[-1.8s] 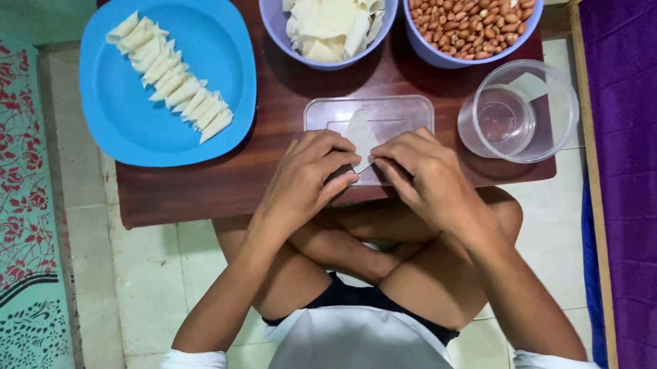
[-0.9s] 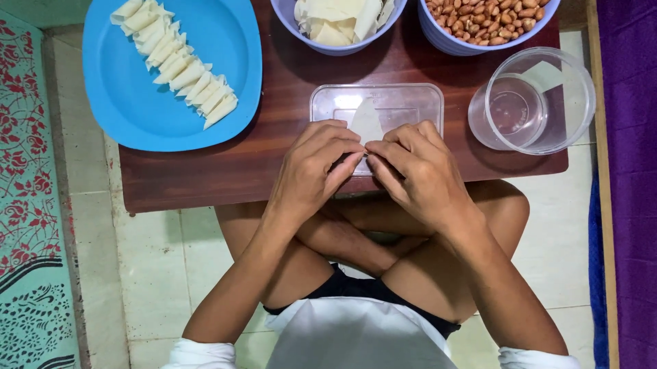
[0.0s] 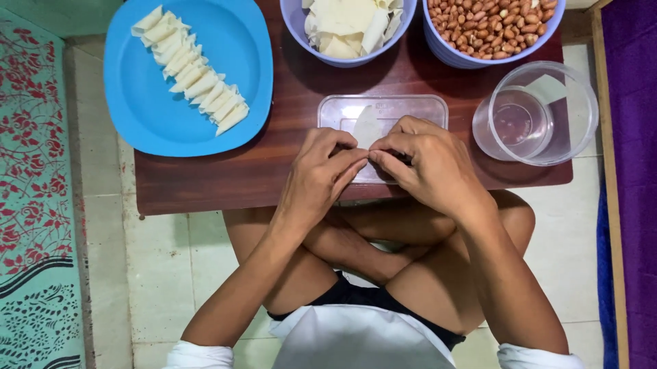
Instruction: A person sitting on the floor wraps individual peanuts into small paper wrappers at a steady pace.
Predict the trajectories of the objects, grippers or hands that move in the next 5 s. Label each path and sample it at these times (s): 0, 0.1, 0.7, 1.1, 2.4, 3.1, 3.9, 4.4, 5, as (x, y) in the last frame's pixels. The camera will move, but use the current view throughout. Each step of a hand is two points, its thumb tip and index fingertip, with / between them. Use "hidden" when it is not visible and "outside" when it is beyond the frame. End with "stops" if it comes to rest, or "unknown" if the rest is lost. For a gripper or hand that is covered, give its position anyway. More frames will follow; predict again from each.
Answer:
white paper wrapper: (366, 130) (367, 129) (369, 127) (369, 130) (372, 147) (373, 130) stops
left hand: (364, 157)/(364, 155) (366, 157)/(366, 155) (365, 153)/(367, 148) (368, 152)/(365, 153) (368, 157)/(365, 158) (367, 144)/(361, 145) (368, 143)/(363, 143) (371, 144)/(369, 140) (368, 143)/(368, 139)
right hand: (380, 157)/(377, 151) (380, 156)/(377, 151) (378, 155)/(375, 153) (377, 152)/(376, 151) (379, 156)/(380, 154) (380, 145)/(378, 145) stops

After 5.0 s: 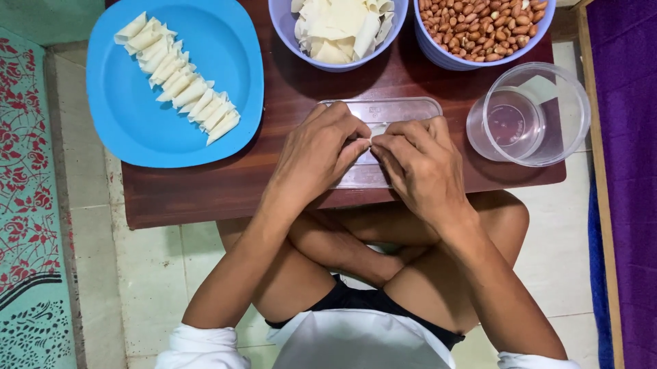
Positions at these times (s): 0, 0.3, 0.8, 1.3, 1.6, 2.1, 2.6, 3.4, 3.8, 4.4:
white paper wrapper: (374, 135) (371, 140) (373, 134) (384, 138) (381, 140) (373, 138) (373, 139) (379, 130) (451, 148) (440, 165)
left hand: (366, 144)/(365, 140) (365, 144)/(362, 143) (378, 149)/(369, 127) (382, 143)/(376, 131) (382, 147)/(377, 133) (382, 147)/(374, 125) (380, 143)/(380, 124) (385, 131)/(374, 109) (451, 153)/(449, 123) (438, 171)/(430, 138)
right hand: (375, 142)/(375, 141) (376, 142)/(376, 138) (383, 133)/(375, 135) (392, 134)/(378, 142) (391, 137)/(383, 138) (378, 161)/(371, 141) (379, 146)/(368, 138) (451, 167)/(462, 143) (516, 164)/(523, 153) (450, 181)/(457, 169)

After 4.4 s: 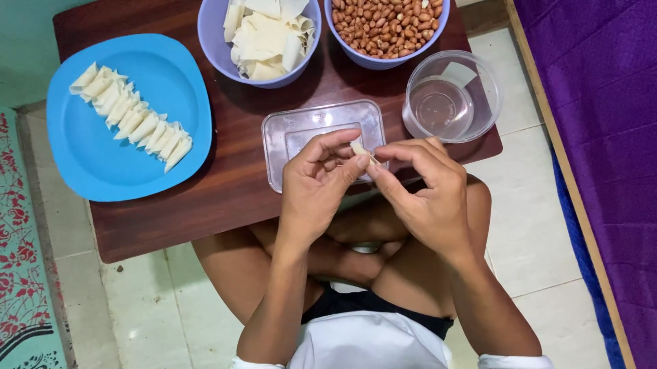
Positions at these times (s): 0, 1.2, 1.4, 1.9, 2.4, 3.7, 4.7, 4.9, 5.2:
white paper wrapper: (363, 154) (279, 120) (282, 125) (303, 146) (286, 166) (281, 166) (136, 136) (143, 135) (153, 138)
left hand: (366, 160)/(355, 132) (269, 125)/(255, 99) (269, 126)/(248, 99) (299, 146)/(289, 130) (278, 173)/(272, 160) (257, 173)/(258, 165) (103, 153)/(89, 141) (110, 149)/(98, 142) (113, 150)/(110, 145)
right hand: (370, 166)/(373, 154) (299, 78)/(296, 26) (289, 123)/(275, 117) (289, 154)/(281, 142) (278, 170)/(270, 168) (280, 163)/(275, 161) (117, 132)/(103, 133) (126, 130)/(115, 129) (135, 129)/(125, 129)

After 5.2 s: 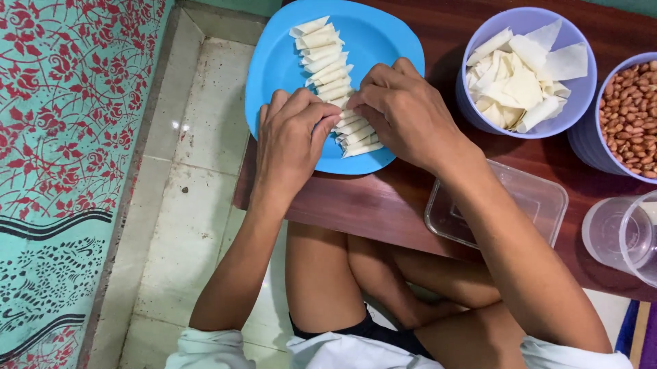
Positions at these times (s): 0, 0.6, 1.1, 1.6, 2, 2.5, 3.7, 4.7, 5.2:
white paper wrapper: (346, 114) (359, 131) stops
left hand: (335, 119)/(335, 113) (335, 124)/(334, 110) (368, 166)/(356, 153) (483, 250)/(496, 233) (478, 248)/(483, 242) (462, 237)/(472, 228) (467, 240)/(470, 235) (546, 126)/(565, 110) (614, 154)/(617, 118)
right hand: (365, 111)/(358, 107) (380, 119)/(371, 109) (398, 156)/(392, 139) (489, 241)/(490, 231) (493, 248)/(490, 238) (485, 246)/(488, 235) (482, 243)/(477, 231) (569, 143)/(575, 113) (616, 167)/(646, 131)

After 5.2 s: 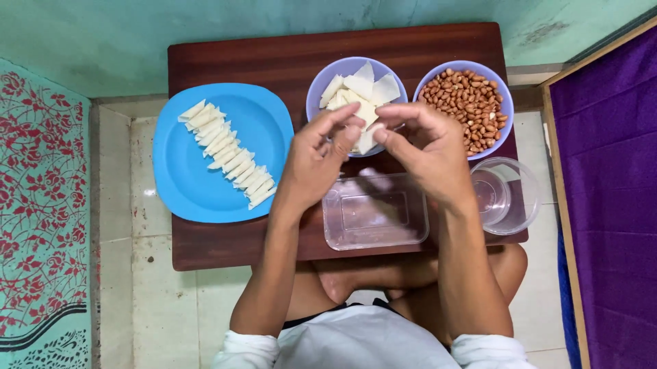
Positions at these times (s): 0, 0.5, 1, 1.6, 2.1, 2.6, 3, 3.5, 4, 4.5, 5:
white paper wrapper: (365, 131) (371, 143) (367, 184) (366, 196) (365, 198) (363, 199) (364, 194) (364, 197) (367, 198) (367, 200) (365, 204)
left hand: (358, 130)/(361, 106) (366, 143)/(365, 136) (366, 183)/(365, 173) (355, 194)/(360, 192) (354, 192)/(361, 194) (353, 189)/(359, 186) (354, 191)/(357, 185) (356, 197)/(363, 188) (357, 202)/(363, 194) (357, 204)/(364, 197) (358, 206)/(368, 206)
right hand: (376, 136)/(378, 108) (378, 154)/(384, 121) (377, 179)/(373, 173) (370, 199)/(371, 188) (371, 201)/(372, 190) (368, 205)/(369, 193) (370, 198)/(371, 188) (375, 198)/(373, 195) (379, 198)/(376, 194) (379, 199)/(377, 195) (378, 198)/(379, 183)

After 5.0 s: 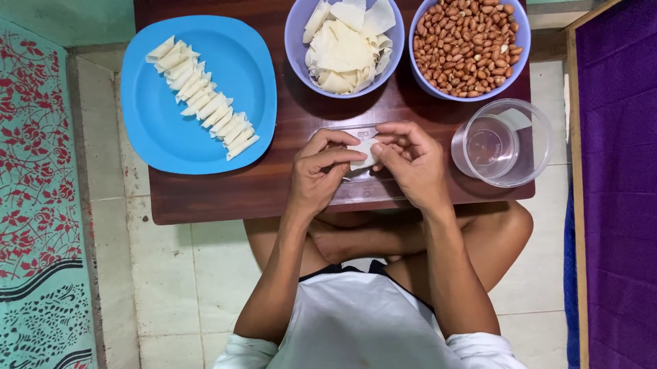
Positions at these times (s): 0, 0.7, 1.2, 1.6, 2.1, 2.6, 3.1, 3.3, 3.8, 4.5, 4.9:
white paper wrapper: (362, 154) (360, 155) (362, 156) (360, 153) (358, 167) (374, 188) stops
left hand: (355, 156)/(365, 156) (353, 146)/(359, 146) (355, 148)/(359, 147) (345, 140)/(352, 151) (329, 139)/(342, 136) (436, 117)/(453, 102) (433, 68)/(449, 45) (438, 66)/(453, 44) (435, 63)/(454, 42) (439, 66)/(457, 44) (433, 69)/(450, 48)
right hand: (377, 147)/(380, 129) (371, 150)/(370, 144) (370, 147)/(369, 144) (370, 143)/(368, 147) (368, 155)/(368, 146) (486, 119)/(485, 107) (454, 88)/(449, 74) (449, 88)/(440, 77) (454, 73)/(459, 72) (446, 85)/(453, 81) (460, 74)/(464, 72)

